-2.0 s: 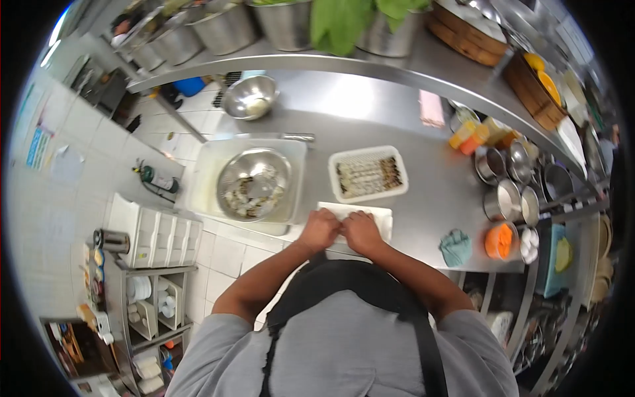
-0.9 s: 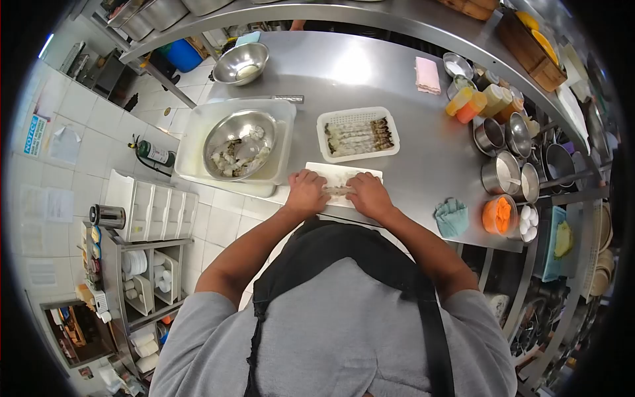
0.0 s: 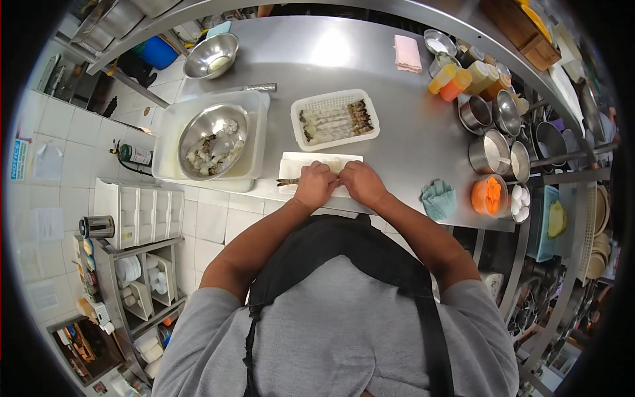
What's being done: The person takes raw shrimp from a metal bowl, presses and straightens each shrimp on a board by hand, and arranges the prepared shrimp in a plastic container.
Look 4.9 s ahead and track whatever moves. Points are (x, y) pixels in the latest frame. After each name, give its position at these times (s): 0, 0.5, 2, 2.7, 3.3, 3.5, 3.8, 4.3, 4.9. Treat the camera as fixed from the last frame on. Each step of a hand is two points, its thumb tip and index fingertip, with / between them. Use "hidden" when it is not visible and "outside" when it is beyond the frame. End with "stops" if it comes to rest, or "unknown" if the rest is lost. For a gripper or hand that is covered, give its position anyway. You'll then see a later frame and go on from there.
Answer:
raw peeled shrimp with dark tail: (325, 180) (310, 182) (331, 113) stops
raw peeled shrimp with dark tail: hidden hidden hidden hidden (200, 146) (202, 145) (210, 147) (226, 135) (311, 180)
left hand: (338, 184)/(335, 181) (296, 187)/(296, 181) (311, 142)/(316, 142) (242, 128)/(247, 116) (191, 142)/(189, 137) (189, 145)/(188, 143) (204, 149)/(202, 146) (229, 138)/(226, 137) (313, 186)/(310, 176)
right hand: (344, 181)/(343, 179) (325, 184)/(325, 179) (361, 127)/(355, 128) (346, 130)/(343, 131) (348, 126)/(343, 121) (348, 129)/(344, 123) (352, 140)/(348, 133) (316, 158)/(310, 143) (317, 183)/(315, 176)

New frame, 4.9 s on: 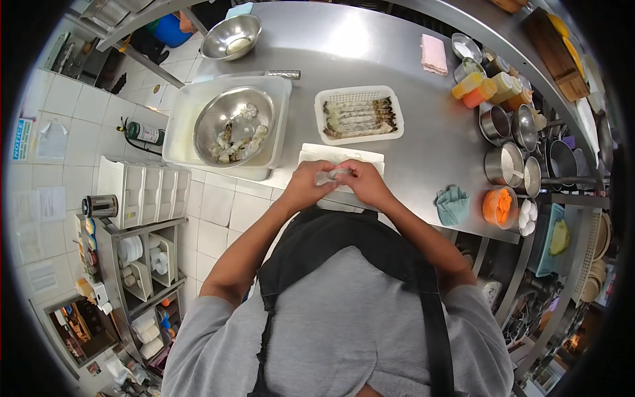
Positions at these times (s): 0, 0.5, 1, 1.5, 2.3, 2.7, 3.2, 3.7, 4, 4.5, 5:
raw peeled shrimp with dark tail: (331, 175) (345, 174) (353, 174) (355, 172) (344, 175) (349, 174) (330, 173) (328, 175) (332, 175) (338, 176) (339, 176)
left hand: (334, 182)/(331, 170) (338, 180)/(341, 171) (349, 178)/(349, 175) (350, 178)/(350, 174) (337, 178)/(339, 176) (346, 179)/(347, 177) (327, 177)/(328, 174) (324, 178)/(324, 177) (328, 179)/(328, 176) (319, 179)/(320, 178) (318, 176)/(318, 174)
right hand: (337, 178)/(336, 171) (350, 181)/(347, 172) (358, 177)/(358, 176) (363, 179)/(362, 177) (351, 178)/(351, 174) (354, 179)/(356, 176) (334, 178)/(336, 175) (334, 179)/(333, 178) (337, 178)/(337, 176) (353, 181)/(353, 174) (359, 179)/(359, 177)

